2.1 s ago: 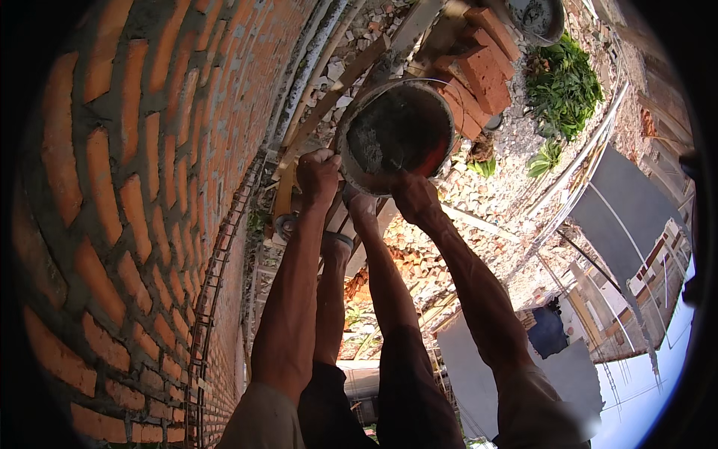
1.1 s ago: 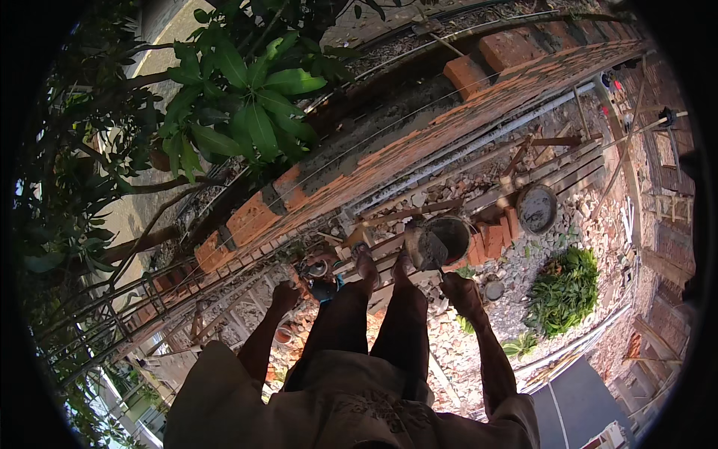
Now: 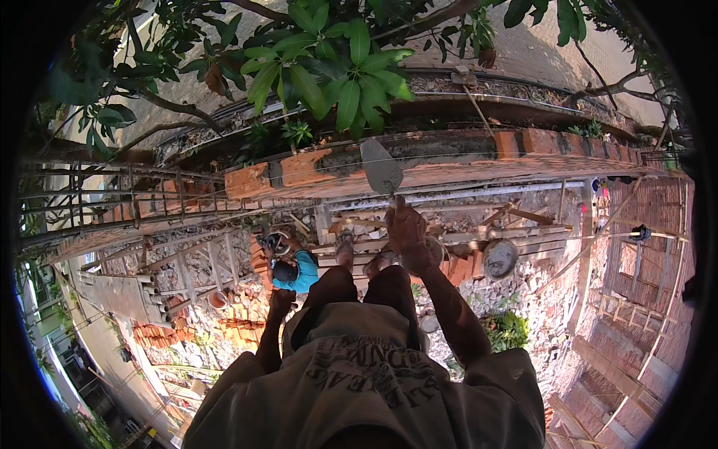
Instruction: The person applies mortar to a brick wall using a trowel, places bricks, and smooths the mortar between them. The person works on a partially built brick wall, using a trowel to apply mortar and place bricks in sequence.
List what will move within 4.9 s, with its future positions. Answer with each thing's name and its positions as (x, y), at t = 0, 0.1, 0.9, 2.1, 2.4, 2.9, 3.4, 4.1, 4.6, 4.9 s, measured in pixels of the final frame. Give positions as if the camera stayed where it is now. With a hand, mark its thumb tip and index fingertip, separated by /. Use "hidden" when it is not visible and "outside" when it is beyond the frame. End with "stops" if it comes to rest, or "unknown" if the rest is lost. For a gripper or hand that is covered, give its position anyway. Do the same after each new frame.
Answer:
steel trowel with wooden handle: (386, 177) (360, 182) (342, 182) (344, 178) (355, 166) (361, 186) (361, 189) (410, 291) (411, 298) (390, 298)
small mortar-coated bucket with wire handle: (431, 251) (431, 251) (431, 251) (431, 251) (431, 251) (431, 251) (431, 251) (431, 251) (427, 259) (418, 260)
left hand: (292, 290)/(293, 298) (290, 280)/(292, 285) (280, 283)/(281, 290) (270, 281)/(270, 289) (270, 283)/(270, 290) (247, 296)/(249, 300) (258, 296)/(255, 303) (343, 237)/(335, 231) (445, 250)/(440, 241) (437, 258)/(435, 251)
right hand: (390, 215)/(398, 195) (372, 222)/(381, 201) (353, 200)/(348, 205) (354, 181)/(338, 181) (365, 207)/(365, 198) (339, 207)/(341, 206) (366, 213)/(372, 210) (397, 301)/(400, 304) (399, 306)/(396, 311) (379, 305)/(376, 310)

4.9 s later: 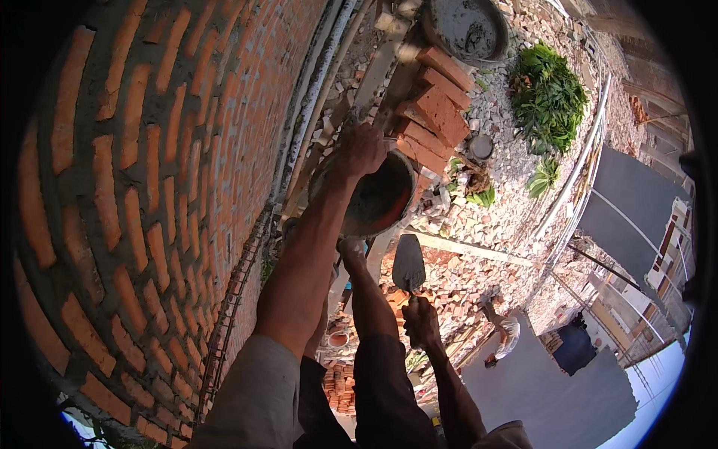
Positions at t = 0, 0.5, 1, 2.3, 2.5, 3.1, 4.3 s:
steel trowel with wooden handle: (408, 272) (442, 220) (394, 94) (382, 84) (366, 106) (395, 88) (384, 70)
small mortar-coated bucket with wire handle: (371, 191) (375, 128) (365, 92) (351, 113) (354, 115) (356, 123) (321, 98)
left hand: (389, 145)/(374, 141) (354, 86)/(346, 85) (333, 47)/(330, 38) (349, 66)/(347, 61) (349, 66)/(348, 59) (358, 81)/(359, 69) (261, 70)/(265, 79)
right hand: (406, 306)/(412, 310) (433, 264)/(439, 259) (403, 116)/(405, 111) (388, 124)/(398, 112) (385, 127)/(393, 114) (400, 130)/(401, 125) (405, 93)/(398, 93)

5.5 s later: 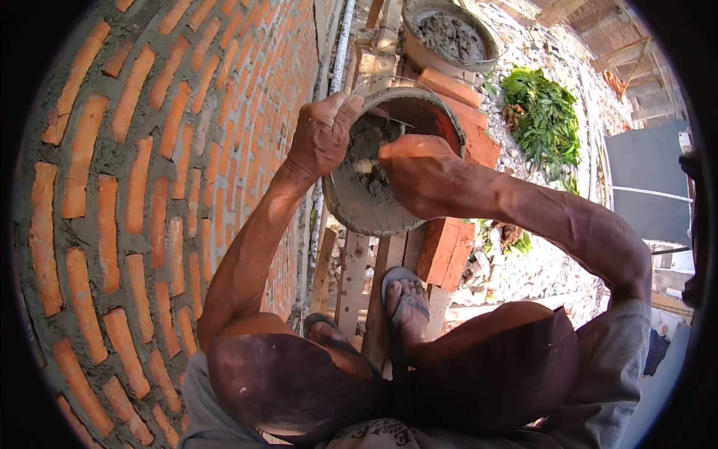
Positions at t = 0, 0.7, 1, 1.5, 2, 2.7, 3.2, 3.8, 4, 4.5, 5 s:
steel trowel with wooden handle: (387, 121) (387, 117) (400, 123) (385, 177) (384, 160) (402, 162) (404, 160) (407, 167) (400, 172) (362, 187) (397, 97)
small mortar-coated bucket with wire handle: (387, 161) (385, 148) (388, 157) (387, 159) (392, 162) (390, 165) (387, 162) (383, 174) (385, 174) (375, 156) (369, 126)
left hand: (355, 106)/(355, 107) (344, 96)/(341, 109) (345, 109)/(338, 123) (341, 113)/(336, 126) (348, 120)/(342, 139) (345, 125)/(345, 134) (340, 130)/(339, 144) (335, 147)/(335, 156) (335, 147)/(336, 152) (299, 138)/(300, 155) (299, 107)/(295, 121)
right hand: (405, 185)/(404, 175) (423, 192)/(417, 166) (428, 199)/(426, 173) (425, 211)/(423, 188) (414, 218)/(415, 201) (426, 205)/(427, 191) (420, 199)/(433, 197) (448, 192)/(447, 192) (442, 195)/(442, 191) (391, 213)/(395, 213) (460, 98)/(447, 111)

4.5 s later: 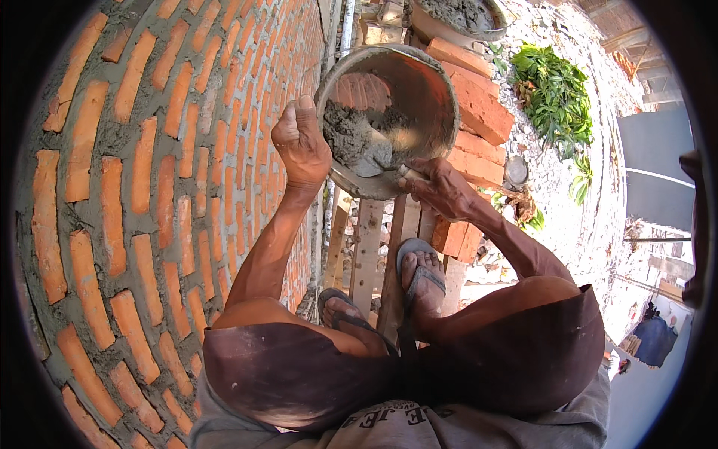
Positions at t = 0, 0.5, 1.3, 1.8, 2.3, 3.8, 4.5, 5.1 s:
steel trowel with wooden handle: (374, 156) (406, 63) (347, 119) (398, 72) (403, 58) (389, 55) (397, 46) (411, 104)
small mortar-coated bucket with wire handle: (386, 121) (379, 93) (286, 114) (291, 153) (292, 162) (296, 169) (297, 172) (300, 165)
left hand: (306, 106)/(309, 124) (306, 77)/(302, 92) (214, 113)/(214, 113) (216, 149)/(215, 147) (224, 158)/(235, 161) (234, 162)/(242, 174) (236, 161)/(246, 175) (238, 153)/(247, 169)
right hand: (404, 181)/(409, 182) (471, 64)/(458, 77) (412, 147)/(406, 149) (405, 86)/(403, 94) (404, 70)/(404, 79) (400, 74)/(401, 87) (392, 83)/(402, 68) (400, 142)/(400, 130)

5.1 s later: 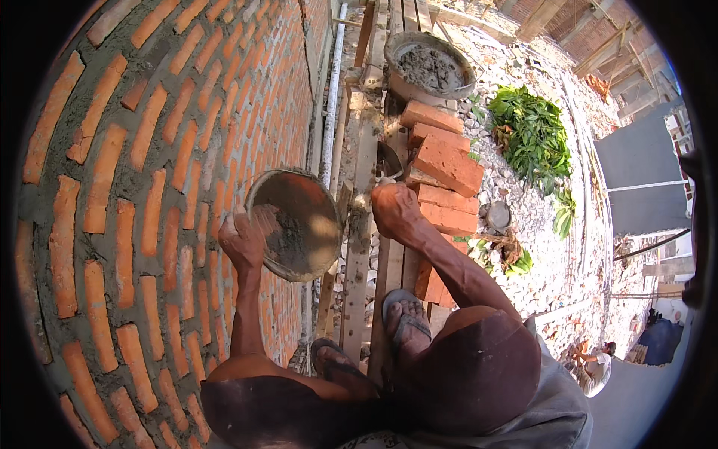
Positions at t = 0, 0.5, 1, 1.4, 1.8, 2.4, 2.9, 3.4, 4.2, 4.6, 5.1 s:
steel trowel with wooden handle: (389, 166) (383, 132) (371, 241) (381, 202) (309, 188) (303, 263) (308, 199) (462, 47) (292, 237) (290, 227) (289, 247)
small mortar-coated bucket with wire handle: (292, 224) (284, 223) (273, 218) (258, 216) (290, 220) (268, 249) (275, 211) (278, 226) (277, 221) (279, 229) (273, 227)
left hand: (237, 211)/(244, 226) (230, 212)/(237, 224) (221, 205)/(230, 220) (209, 204)/(214, 206) (246, 203)/(247, 197) (246, 229)/(253, 224) (195, 214)/(210, 212) (205, 220)/(221, 232) (221, 223)/(231, 232) stops
right hand: (380, 202)/(380, 190) (388, 201)/(400, 171) (391, 306)/(394, 276) (395, 273)/(399, 245) (357, 229)/(346, 207) (354, 279)/(335, 255) (387, 238)/(360, 209) (457, 116)/(462, 86) (351, 261)/(339, 240) (348, 263)/(333, 239) (353, 272)/(324, 246)

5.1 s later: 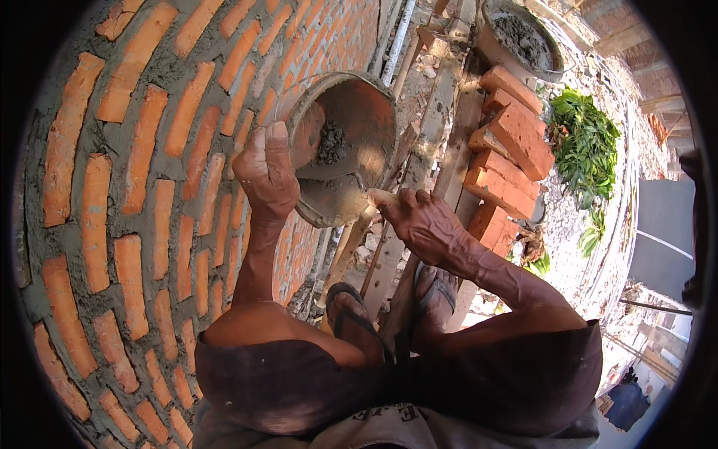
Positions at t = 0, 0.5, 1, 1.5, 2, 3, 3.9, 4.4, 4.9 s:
steel trowel with wooden handle: (341, 175) (346, 188) (358, 180) (346, 194) (541, 41) (417, 125) (443, 156) (459, 166) (374, 190)
small mortar-coated bucket with wire handle: (335, 147) (346, 156) (341, 163) (350, 155) (331, 159) (323, 172) (300, 171) (297, 171) (313, 180)
left hand: (279, 128)/(286, 142) (292, 138)/(295, 150) (329, 152)/(321, 153) (273, 140)/(284, 150) (252, 146)/(266, 152) (246, 160)/(251, 157) (227, 159)/(231, 155) (231, 159)/(240, 159) (269, 159)/(271, 169)
right hand: (404, 220)/(380, 184) (399, 236)/(377, 199) (398, 232)/(391, 199) (420, 236)/(398, 218) (538, 87)/(549, 67) (425, 186)/(442, 155) (443, 227)/(460, 198) (446, 247)/(463, 214) (422, 249)/(419, 214)

